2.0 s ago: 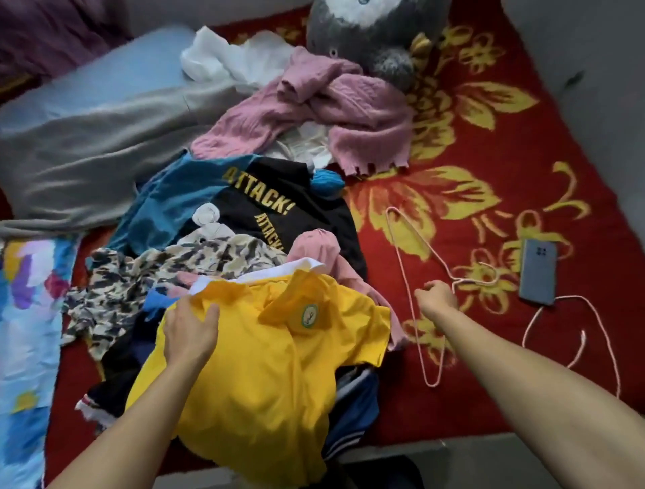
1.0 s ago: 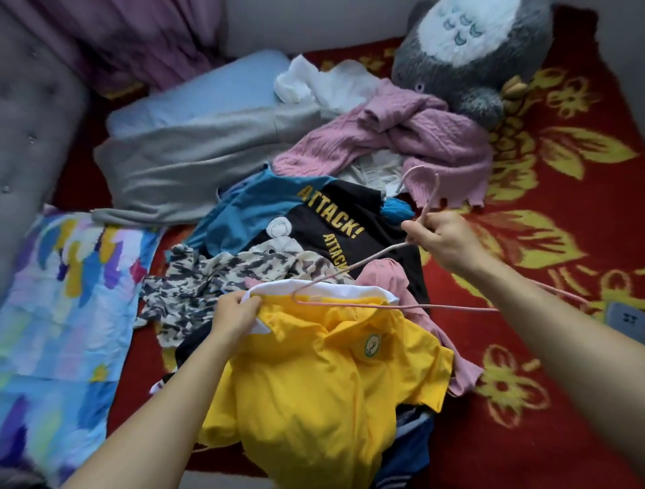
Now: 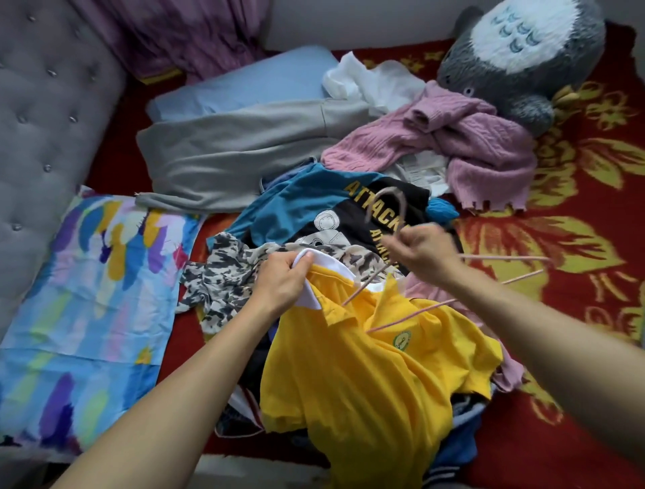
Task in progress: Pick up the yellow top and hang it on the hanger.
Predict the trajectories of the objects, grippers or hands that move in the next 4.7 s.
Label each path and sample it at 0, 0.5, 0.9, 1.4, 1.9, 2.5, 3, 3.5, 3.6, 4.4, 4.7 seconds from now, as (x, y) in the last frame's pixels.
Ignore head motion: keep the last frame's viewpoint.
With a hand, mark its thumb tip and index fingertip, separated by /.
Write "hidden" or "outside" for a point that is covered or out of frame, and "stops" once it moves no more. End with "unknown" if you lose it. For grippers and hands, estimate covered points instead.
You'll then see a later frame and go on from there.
yellow polo shirt: (368, 373) (372, 390) (364, 398) (373, 388) (376, 392) (368, 400) (358, 402) (358, 453) outside hidden hidden
pink wire hanger: (408, 277) (362, 316) (336, 318) (335, 294) (313, 307) (333, 299) (367, 298) (387, 262) (384, 263) hidden hidden
left hand: (312, 251)/(297, 281) (333, 310)/(333, 319) (306, 314)/(302, 322) (307, 309)/(328, 285) (322, 314)/(323, 319) (312, 292)/(322, 297) (273, 309)/(292, 303) (272, 271)/(274, 251) (219, 282)/(224, 231) unknown
right hand: (383, 237)/(396, 260) (371, 250)/(372, 278) (406, 305)/(409, 311) (474, 295)/(463, 288) (452, 274)/(459, 299) (432, 297)/(435, 290) (393, 283)/(407, 297) (430, 244)/(432, 223) (499, 199)/(494, 156) unknown

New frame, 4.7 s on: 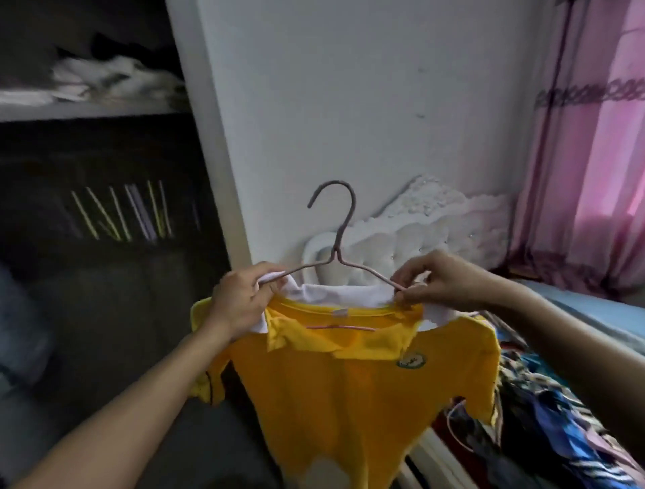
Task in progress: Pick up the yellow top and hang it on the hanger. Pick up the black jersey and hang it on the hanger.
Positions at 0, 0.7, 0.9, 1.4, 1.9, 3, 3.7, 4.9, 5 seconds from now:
yellow polo shirt: (348, 393) (70, 391) (47, 349) (18, 301) outside outside outside hidden hidden
pink wire hanger: (336, 277) outside outside outside outside outside hidden hidden hidden
purple wire hanger: hidden (76, 207) (76, 207) (76, 207) (76, 207) (35, 187) (175, 322) outside outside
left hand: (282, 277)/(285, 267) outside outside outside outside outside (100, 330)/(104, 329) (569, 436)/(562, 433) (594, 445)/(588, 443)
right hand: (393, 297)/(390, 292) (67, 280)/(46, 288) (22, 256)/(4, 261) outside outside (17, 175)/(25, 173) (173, 309)/(179, 309) outside outside

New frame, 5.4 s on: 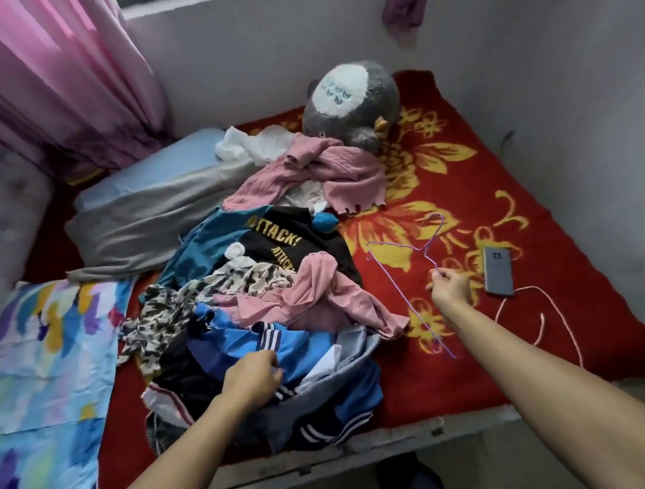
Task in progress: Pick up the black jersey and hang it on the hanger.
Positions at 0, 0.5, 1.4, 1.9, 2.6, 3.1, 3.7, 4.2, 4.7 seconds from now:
purple wire hanger: (418, 277) (416, 297) (387, 390) stops
black number 23 jersey: (181, 381) (181, 381) (201, 376) (203, 370) (234, 270) (243, 331) (115, 360) outside outside
blue jacket with striped cuffs: (257, 345) (257, 345) (264, 330) (242, 313) stops
left hand: (279, 366)/(276, 366) (308, 345)/(303, 344) (198, 413)/(185, 380) (187, 357)/(189, 360) (170, 325)/(172, 308) (130, 271)/(116, 272) outside outside outside
right hand: (437, 272)/(430, 273) (430, 318)/(433, 324) (256, 299)/(260, 304) (227, 398)/(239, 361) (279, 151)/(269, 157) (328, 313)/(335, 303) (164, 278)/(144, 296) (18, 184)/(0, 170) (165, 420)/(160, 443)

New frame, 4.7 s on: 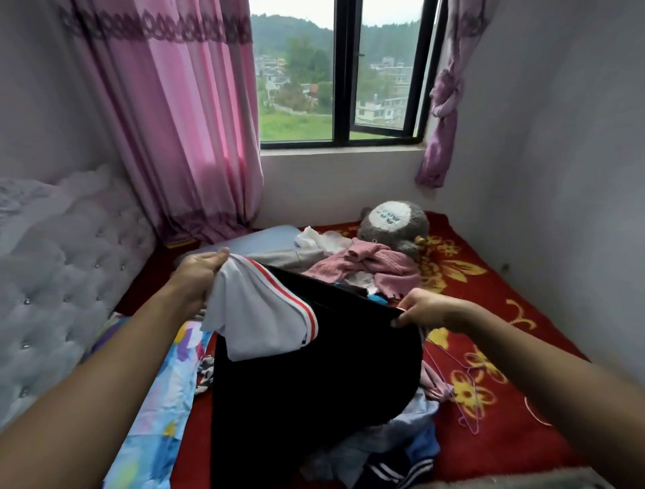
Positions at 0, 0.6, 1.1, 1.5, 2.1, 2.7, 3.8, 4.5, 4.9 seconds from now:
purple wire hanger: (462, 381) (462, 381) (462, 381) (462, 381) (462, 381) (462, 381) (435, 374) (405, 321) (378, 317)
black number 23 jersey: (307, 368) (380, 360) (473, 344) (495, 340) (449, 411) (397, 397) (386, 380) (380, 369) (377, 368)
left hand: (230, 250)/(237, 260) (298, 344)/(298, 346) (432, 342)/(426, 314) (444, 338)/(442, 337) (369, 355)/(360, 369) (324, 336)/(320, 346) (356, 338)/(354, 343) (339, 321)/(337, 328) (337, 321)/(335, 326)
right hand: (396, 329)/(407, 328) (427, 268)/(419, 269) (475, 255)/(478, 263) (496, 248)/(489, 261) (483, 308)/(471, 303) (453, 317)/(463, 324) (436, 355)/(442, 368) (404, 301)/(414, 307) (374, 297)/(383, 302)

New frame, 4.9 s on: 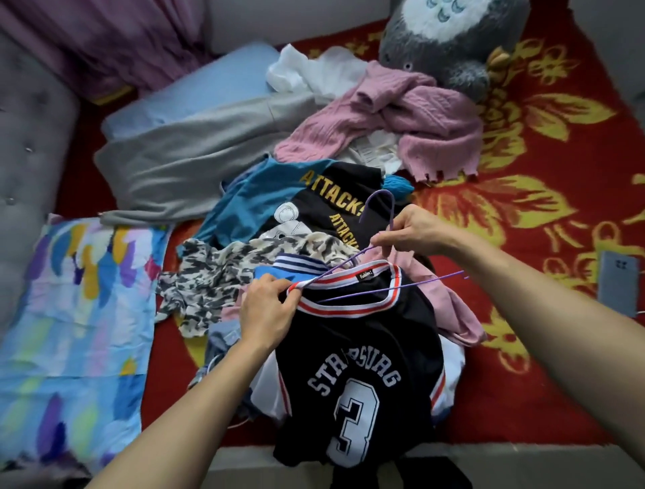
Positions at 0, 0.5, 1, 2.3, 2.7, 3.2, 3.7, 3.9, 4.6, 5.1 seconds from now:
purple wire hanger: (375, 270) (343, 291) (331, 280) (329, 304) (324, 281) (337, 290) (339, 250) (314, 212) hidden hidden
black number 23 jersey: (358, 373) (353, 377) (353, 378) (355, 374) (350, 373) (355, 376) (350, 370) (351, 360) (238, 416) hidden
left hand: (296, 282)/(295, 286) (317, 299)/(285, 320) (308, 283)/(275, 319) (340, 307)/(310, 330) (337, 276)/(316, 320) (340, 301)/(337, 314) (244, 286)/(253, 292) (249, 248)/(252, 256) unknown
right hand: (368, 240)/(384, 254) (382, 278)/(390, 269) (445, 287)/(437, 288) (437, 269)/(430, 261) (430, 285)/(423, 286) (410, 290)/(394, 270) (401, 244)/(408, 256) (392, 214)/(399, 227) unknown

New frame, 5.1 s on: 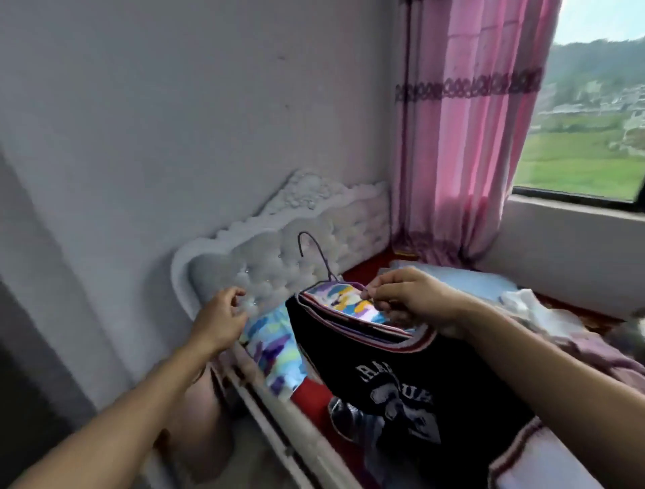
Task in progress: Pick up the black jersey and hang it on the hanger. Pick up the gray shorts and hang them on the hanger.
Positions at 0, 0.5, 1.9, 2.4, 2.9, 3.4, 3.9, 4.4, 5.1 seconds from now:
purple wire hanger: (335, 287) outside outside outside outside outside hidden hidden hidden
black number 23 jersey: (413, 398) outside outside outside outside outside hidden hidden hidden
green wire hanger: hidden outside outside outside outside outside (14, 488) outside outside
left hand: (245, 311)/(244, 295) outside outside outside outside outside outside outside (368, 448)/(363, 445)
right hand: (366, 295)/(367, 302) outside outside outside outside outside outside outside outside

